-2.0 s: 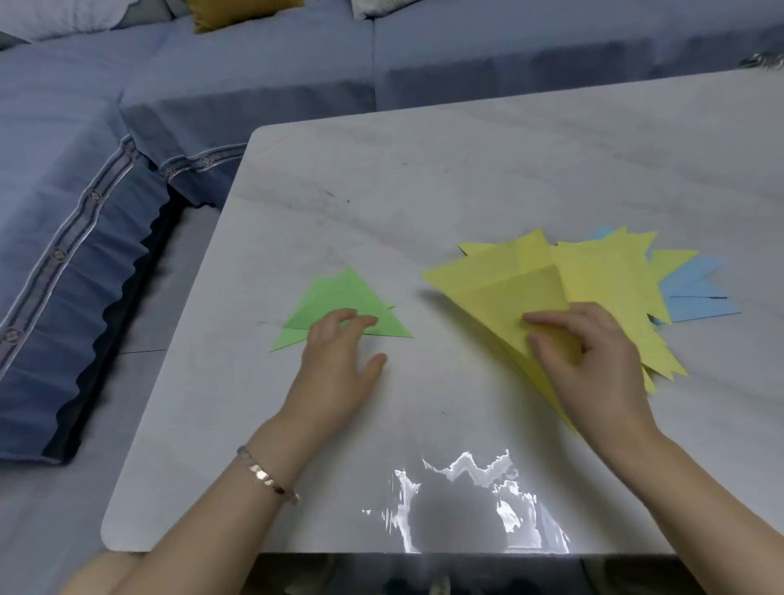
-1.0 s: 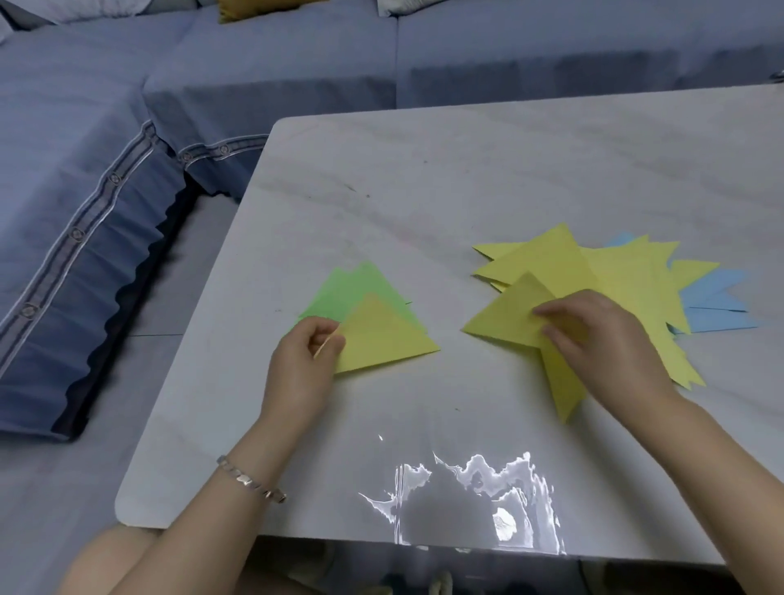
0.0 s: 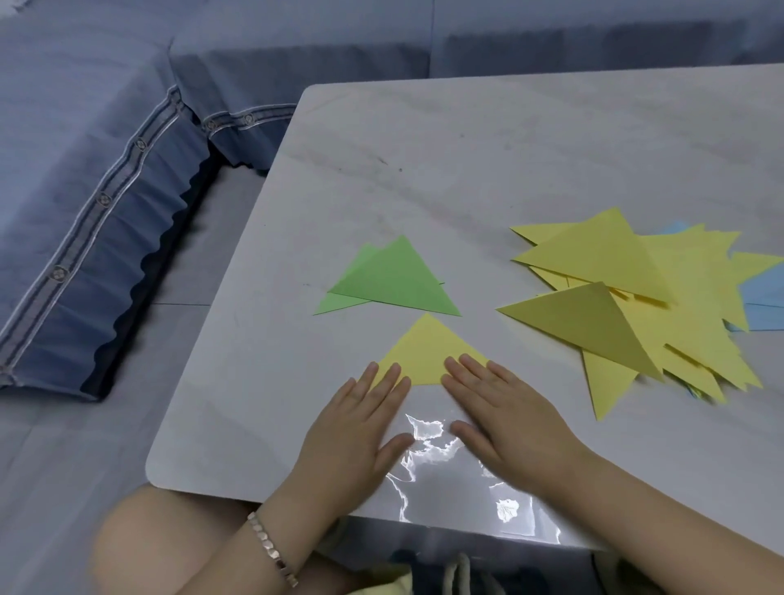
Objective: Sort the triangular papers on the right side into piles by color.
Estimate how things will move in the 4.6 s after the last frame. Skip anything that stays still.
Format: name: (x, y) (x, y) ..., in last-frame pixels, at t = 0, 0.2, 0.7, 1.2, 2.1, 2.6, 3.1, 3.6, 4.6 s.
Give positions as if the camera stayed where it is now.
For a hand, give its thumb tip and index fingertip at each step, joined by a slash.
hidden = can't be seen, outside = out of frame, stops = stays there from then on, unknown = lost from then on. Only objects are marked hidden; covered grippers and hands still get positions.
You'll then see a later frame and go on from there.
yellow paper triangle: (428, 355) (431, 357) (432, 357) (406, 283) (395, 280) stops
yellow paper triangle: (586, 323) (586, 323) (586, 323) (564, 320) (485, 352) (483, 357) (479, 359) (480, 360) (403, 276)
yellow paper triangle: (606, 379) (606, 379) (606, 379) (606, 379) (606, 379) (606, 379) (606, 379) (606, 379) (523, 333)
left hand: (407, 422)/(396, 393) (384, 421)/(382, 394) (413, 375)/(380, 337) (372, 301)/(373, 299) (445, 412)/(456, 380) (478, 425)/(475, 385) (516, 435)/(503, 379) (430, 378)/(415, 378) (425, 346)/(429, 308)
right hand: (452, 418)/(452, 385) (507, 405)/(506, 379) (514, 399)/(515, 382) (583, 352)/(567, 332) (490, 413)/(476, 380) (573, 422)/(553, 380) (571, 433)/(560, 384) (570, 420)/(559, 384) (547, 361)/(529, 353)

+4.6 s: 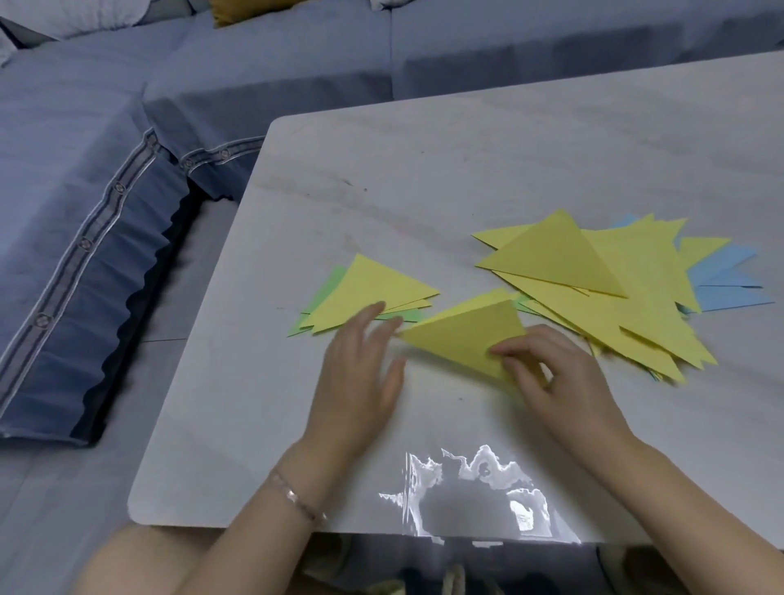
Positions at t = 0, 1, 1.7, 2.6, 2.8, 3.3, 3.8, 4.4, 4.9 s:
yellow paper triangle: (480, 334) (445, 343) (446, 344) (457, 346) (456, 324) (353, 277) stops
yellow paper triangle: (554, 254) (554, 254) (554, 254) (554, 254) (554, 254) (510, 277) (454, 344) (461, 355) (442, 355)
left hand: (392, 356)/(392, 319) (448, 408)/(446, 357) (468, 418)/(454, 361) (414, 367)/(398, 354) (402, 337)/(393, 342) (399, 357)/(395, 312) (458, 403)/(457, 377) (459, 401)/(449, 361) (513, 364)/(511, 319)
right hand: (508, 359)/(489, 353) (476, 400)/(471, 382) (521, 389)/(516, 373) (538, 378)/(525, 361) (559, 291)/(548, 273) (536, 295)/(525, 285) (481, 403)/(470, 375) (514, 404)/(511, 385) (531, 398)/(526, 385)

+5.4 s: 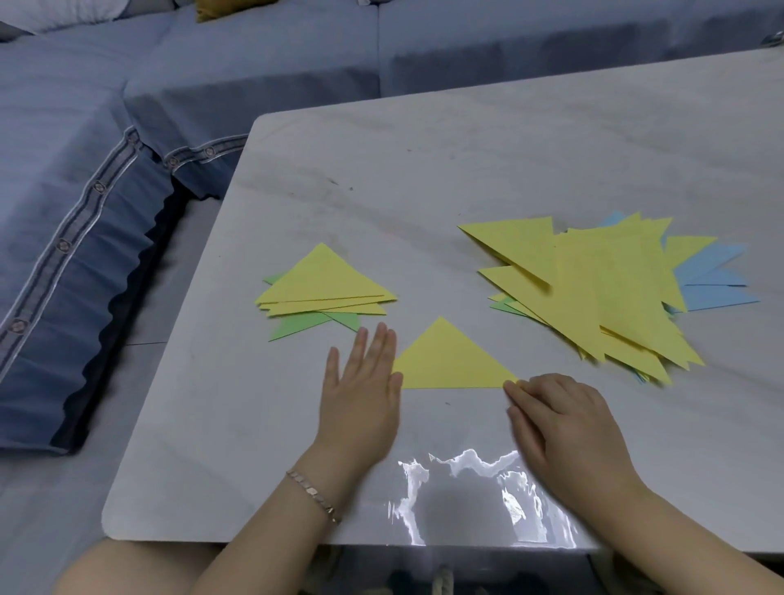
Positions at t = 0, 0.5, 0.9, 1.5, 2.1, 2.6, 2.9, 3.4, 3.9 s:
yellow paper triangle: (446, 361) (444, 359) (438, 332) (334, 289) stops
yellow paper triangle: (519, 243) (519, 243) (519, 243) (503, 229) (440, 314) (424, 331) (424, 323) (429, 334) (429, 330)
left hand: (390, 366)/(387, 321) (406, 363)/(376, 330) (403, 343)/(387, 351) (358, 332)/(356, 300) (403, 387)/(397, 340) (424, 365)/(428, 323) (411, 366)/(409, 323) (411, 362)/(401, 323) (438, 396)/(422, 333)
right hand: (520, 403)/(513, 389) (520, 410)/(514, 391) (517, 371)/(505, 363) (536, 260)/(532, 265) (491, 365)/(482, 368) (447, 369)/(442, 329) (400, 394)/(408, 329) (476, 415)/(491, 348) (476, 408)/(500, 355)

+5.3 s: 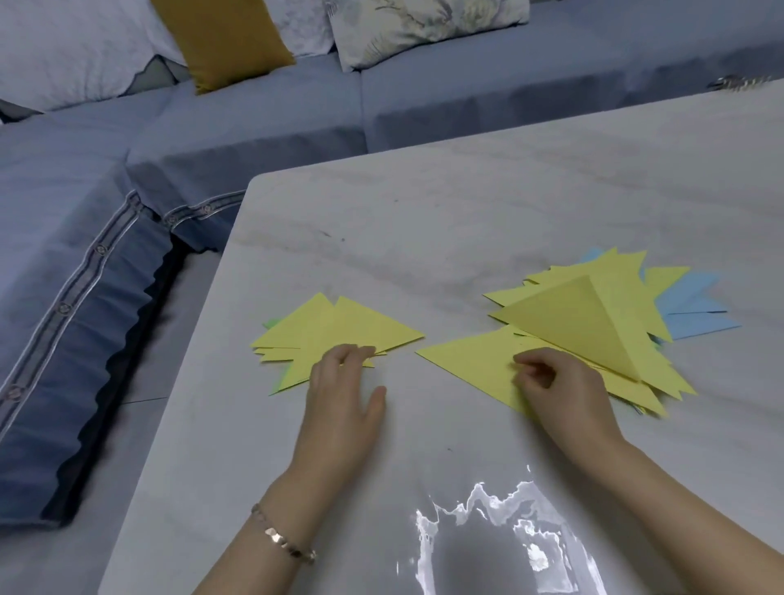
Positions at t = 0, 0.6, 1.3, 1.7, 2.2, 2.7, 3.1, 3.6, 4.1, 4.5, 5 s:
yellow paper triangle: (488, 361) (442, 390) (444, 382) (439, 382) (443, 383) (444, 384) (440, 380) (353, 357) (343, 357) stops
yellow paper triangle: (576, 319) (576, 319) (576, 319) (576, 319) (576, 319) (576, 319) (576, 319) (532, 327) (435, 385) (441, 387) (444, 391)
left hand: (375, 385)/(372, 344) (425, 409)/(434, 377) (440, 433)/(423, 392) (486, 452)/(477, 418) (408, 446)/(407, 419) (416, 393)/(383, 364) (399, 384)/(400, 388) (367, 384)/(362, 348) (425, 416)/(430, 375) (425, 422)/(414, 375) (423, 421)/(412, 376)
right hand: (527, 375)/(513, 360) (466, 394)/(444, 386) (471, 449)/(474, 415) (508, 431)/(518, 402) (508, 431)/(517, 403) (508, 431)/(515, 406) (512, 434)/(515, 401) (545, 336)/(531, 323) (459, 395)/(447, 378) (438, 452)/(446, 426) (519, 436)/(521, 419)

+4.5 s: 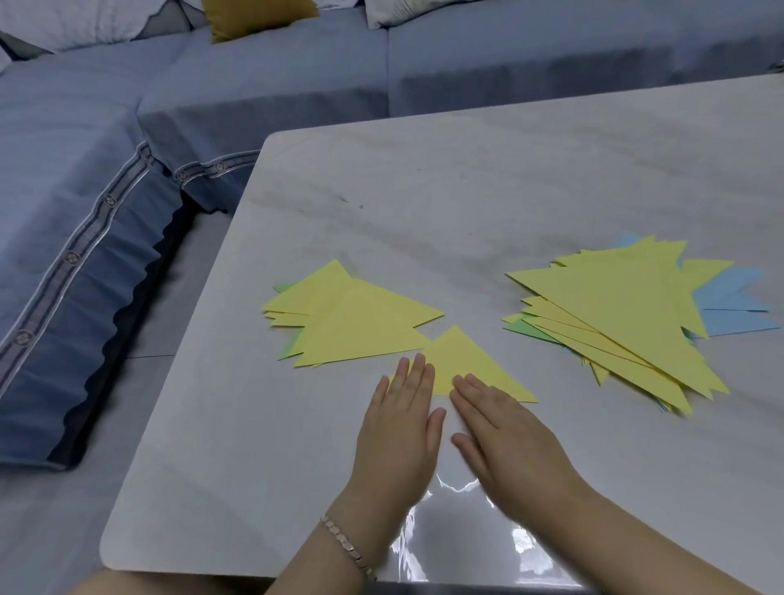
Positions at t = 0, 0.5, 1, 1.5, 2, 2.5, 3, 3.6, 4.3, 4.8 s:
yellow paper triangle: (459, 366) (460, 370) (457, 370) (456, 369) (458, 377) (372, 325) (344, 333) stops
large yellow paper triangle: (621, 309) (621, 309) (621, 309) (621, 309) (621, 309) (599, 304) (503, 351) (435, 356) stops
left hand: (437, 399)/(430, 351) (436, 399)/(427, 352) (441, 430)/(439, 399) (377, 402)/(376, 399) (414, 370)/(414, 362) (357, 347)/(352, 317) (454, 357)/(424, 282) (390, 362)/(390, 330) (429, 410)/(418, 356) (427, 403)/(414, 353)
right hand: (449, 431)/(458, 405) (538, 422)/(537, 404) (538, 419)/(537, 405) (539, 419)/(537, 405) (536, 435)/(531, 409) (606, 326)/(631, 291) (549, 336)/(555, 319) (439, 406)/(432, 359) (467, 433)/(469, 393) (531, 411)/(540, 391)

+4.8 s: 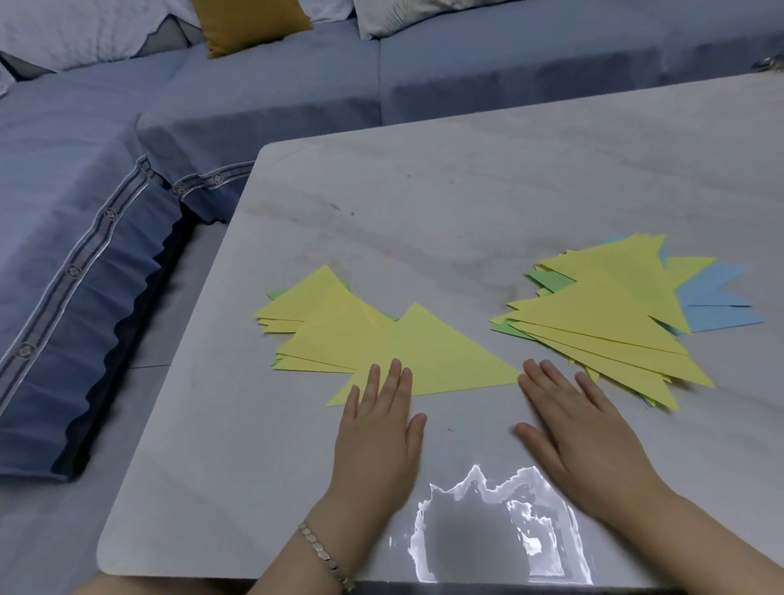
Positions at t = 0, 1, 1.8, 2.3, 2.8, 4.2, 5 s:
large yellow paper triangle: (423, 357) (420, 359) (423, 362) (371, 332) (353, 329) stops
yellow paper triangle: (603, 317) (603, 317) (603, 317) (589, 310) (532, 339) (417, 355) (417, 358)
yellow paper triangle: (609, 350) (609, 350) (609, 350) (574, 364) (539, 379) (551, 339) (551, 339)
left hand: (415, 404)/(403, 355) (409, 428)/(389, 406) (391, 385)/(367, 370) (354, 346)/(341, 303) (425, 388)/(428, 352) (417, 408)/(418, 360) (439, 420)/(428, 368)
right hand: (516, 410)/(527, 390) (516, 405)/(529, 384) (517, 407)/(524, 388) (577, 341)/(586, 310) (552, 328)/(551, 311) (426, 432)/(425, 392) (488, 393)/(489, 378)

